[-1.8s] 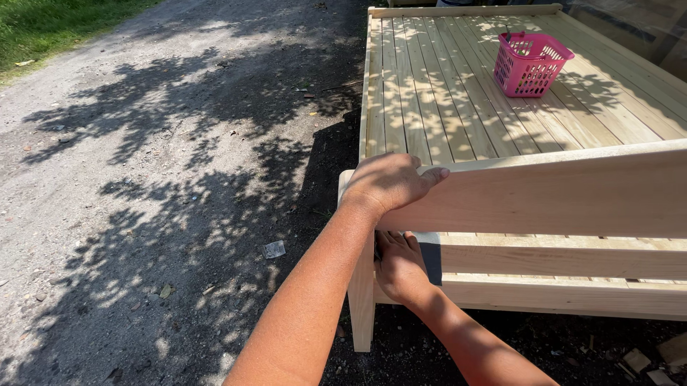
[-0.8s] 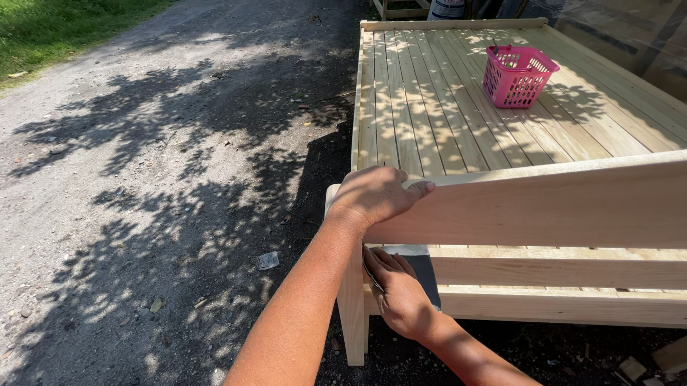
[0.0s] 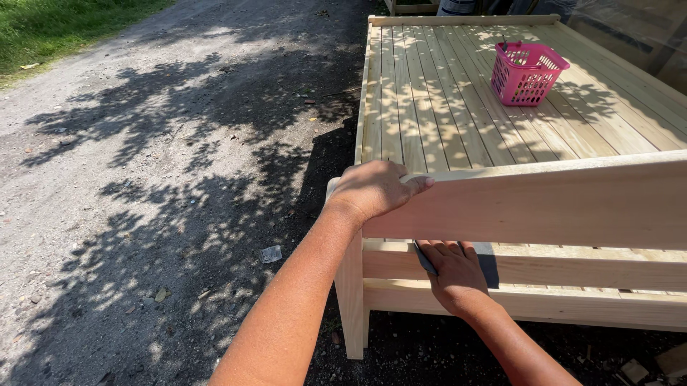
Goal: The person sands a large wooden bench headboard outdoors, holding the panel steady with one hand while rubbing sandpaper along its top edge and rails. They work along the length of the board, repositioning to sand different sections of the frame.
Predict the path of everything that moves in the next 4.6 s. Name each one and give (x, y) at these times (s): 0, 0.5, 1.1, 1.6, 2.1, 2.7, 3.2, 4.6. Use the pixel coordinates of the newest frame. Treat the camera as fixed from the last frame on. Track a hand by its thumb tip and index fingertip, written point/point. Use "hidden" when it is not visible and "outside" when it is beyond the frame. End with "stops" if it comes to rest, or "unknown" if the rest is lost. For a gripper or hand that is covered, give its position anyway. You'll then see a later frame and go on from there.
dark gray sandpaper sheet: (483, 263) (478, 259) (575, 267) (426, 257) (383, 265) (389, 299) (372, 304) (444, 267)
left hand: (437, 182)/(400, 201) (430, 179)/(401, 191) (427, 179)/(399, 193) (428, 176)/(404, 189) (433, 179)/(403, 200) (433, 179)/(402, 199) (434, 179)/(405, 199) (448, 250)/(451, 221)
right hand: (426, 264)/(417, 235) (407, 254)/(405, 236) (497, 245)/(498, 226) (371, 248)/(365, 235) (389, 278)/(384, 275) (390, 275)/(378, 253) (373, 229)/(363, 230) (489, 196)/(477, 211)

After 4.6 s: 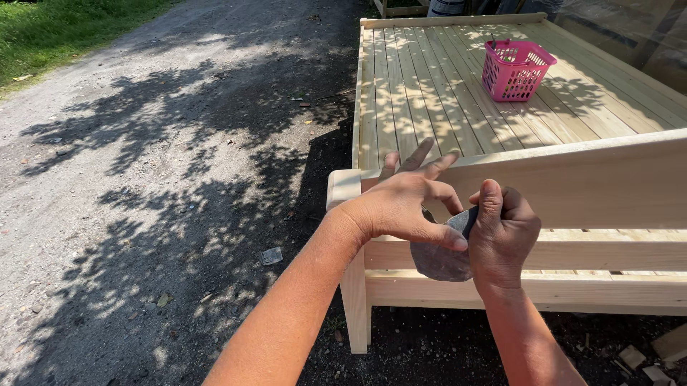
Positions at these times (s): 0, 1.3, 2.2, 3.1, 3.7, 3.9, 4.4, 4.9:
dark gray sandpaper sheet: (442, 255) (525, 241) (499, 248) (578, 254) (406, 263) (378, 310) (415, 318) (424, 294)
left hand: (445, 238)/(447, 211) (424, 195)/(403, 175) (448, 182)/(425, 168) (455, 190)/(435, 172) (454, 195)/(452, 184) (462, 196)/(459, 184) stops
right hand: (483, 186)/(472, 201) (480, 245)/(481, 217) (446, 239)/(449, 224) (510, 232)/(518, 213) (375, 275)/(374, 250) (379, 294)/(385, 274) (447, 313)/(430, 309) (381, 282)/(382, 264)

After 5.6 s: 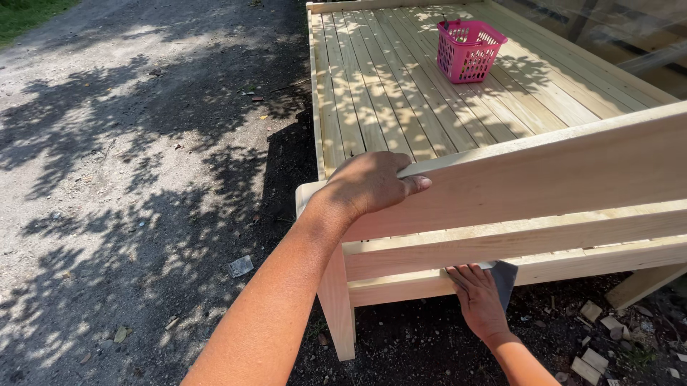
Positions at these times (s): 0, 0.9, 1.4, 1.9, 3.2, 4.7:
dark gray sandpaper sheet: (500, 279) (398, 292) (413, 291) (505, 283) (582, 264) (574, 271)
left hand: (431, 184)/(408, 177) (431, 186)/(392, 183) (431, 186)/(397, 163) (455, 186)/(416, 171) (515, 167)/(451, 157) (439, 186)/(395, 167)
right hand: (443, 271)/(436, 250) (354, 299)/(342, 266) (370, 294)/(365, 260) (448, 258)/(453, 246) (533, 258)/(526, 237) (515, 255)/(517, 235)

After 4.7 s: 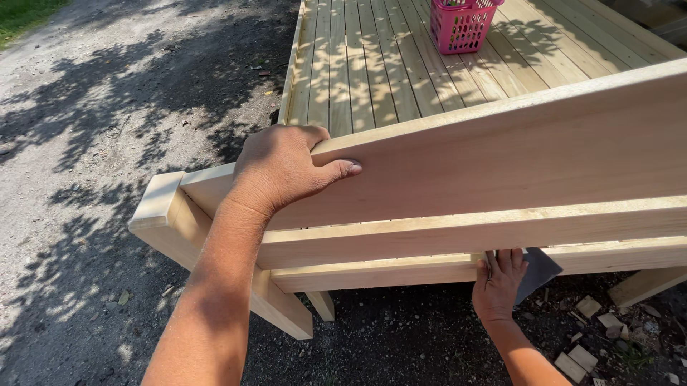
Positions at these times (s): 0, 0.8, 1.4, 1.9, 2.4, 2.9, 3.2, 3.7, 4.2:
dark gray sandpaper sheet: (534, 269) (349, 278) (392, 276) (484, 237) (489, 234) (425, 242) (332, 246) (315, 248) (336, 250)
left hand: (359, 174)/(324, 152) (268, 187)/(252, 177) (273, 183)/(250, 176) (268, 186)/(243, 184) (268, 191)/(245, 190) (270, 189)/(253, 182) (274, 184)/(253, 181) (279, 187)/(256, 171) (333, 191)/(305, 137)
right hand: (472, 248)/(479, 226) (313, 292)/(303, 259) (354, 283)/(348, 254) (461, 230)/(503, 215) (463, 228)/(499, 205) (407, 262)/(375, 245) (341, 267)/(307, 256) (337, 266)/(304, 252) (337, 276)/(304, 261)

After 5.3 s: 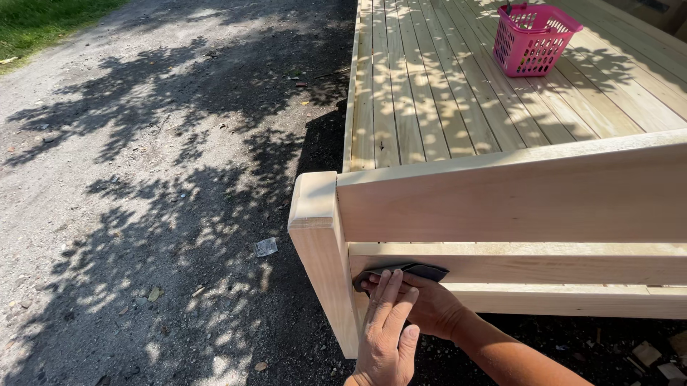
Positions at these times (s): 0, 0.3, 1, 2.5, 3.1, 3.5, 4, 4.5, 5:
dark gray sandpaper sheet: (406, 272) (442, 285) (402, 291) (383, 268) (415, 277) (358, 275) (351, 270) (342, 268) (339, 266)
left hand: (410, 322)/(410, 293) (392, 292)/(394, 267) (409, 306)/(393, 286) (398, 264)/(366, 258) (425, 262)/(388, 259) (372, 269)/(357, 255) (369, 254)/(334, 255) (357, 258)/(322, 253) (355, 253)/(319, 249)
right hand: (402, 311)/(378, 285) (442, 325)/(417, 296) (474, 253)/(451, 254) (460, 278)/(421, 253) (457, 279)/(410, 255) (456, 281)/(411, 263) (461, 277)/(408, 254) stops

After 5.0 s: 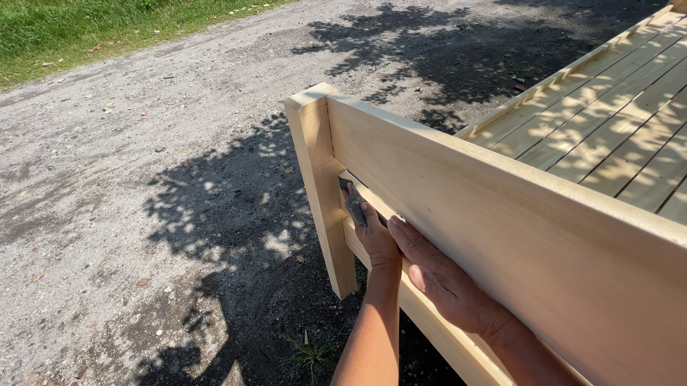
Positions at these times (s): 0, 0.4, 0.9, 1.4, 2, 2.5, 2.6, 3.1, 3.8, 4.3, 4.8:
dark gray sandpaper sheet: (355, 205) (352, 198) (359, 214) (358, 211) (336, 211) (353, 239) (376, 259) (379, 263) (365, 251) (357, 247) (359, 255)
left hand: (370, 203)/(355, 185) (366, 199)/(350, 181) (377, 214)/(371, 199) (375, 202)/(377, 193) (356, 220)/(338, 200) (365, 233)/(349, 221) (386, 257)/(368, 242) (386, 261)/(375, 245) (372, 247)/(370, 236) (360, 239)/(356, 239) (363, 250)/(371, 244)
right hand: (410, 269)/(398, 229) (409, 268)/(393, 234) (407, 267)/(386, 243) (408, 271)/(390, 238) (408, 270)/(387, 240) (413, 287)/(392, 255) (420, 277)/(399, 248) (415, 272)/(399, 250) (384, 245)/(374, 233) (390, 242)/(376, 231) (390, 240)/(374, 234)

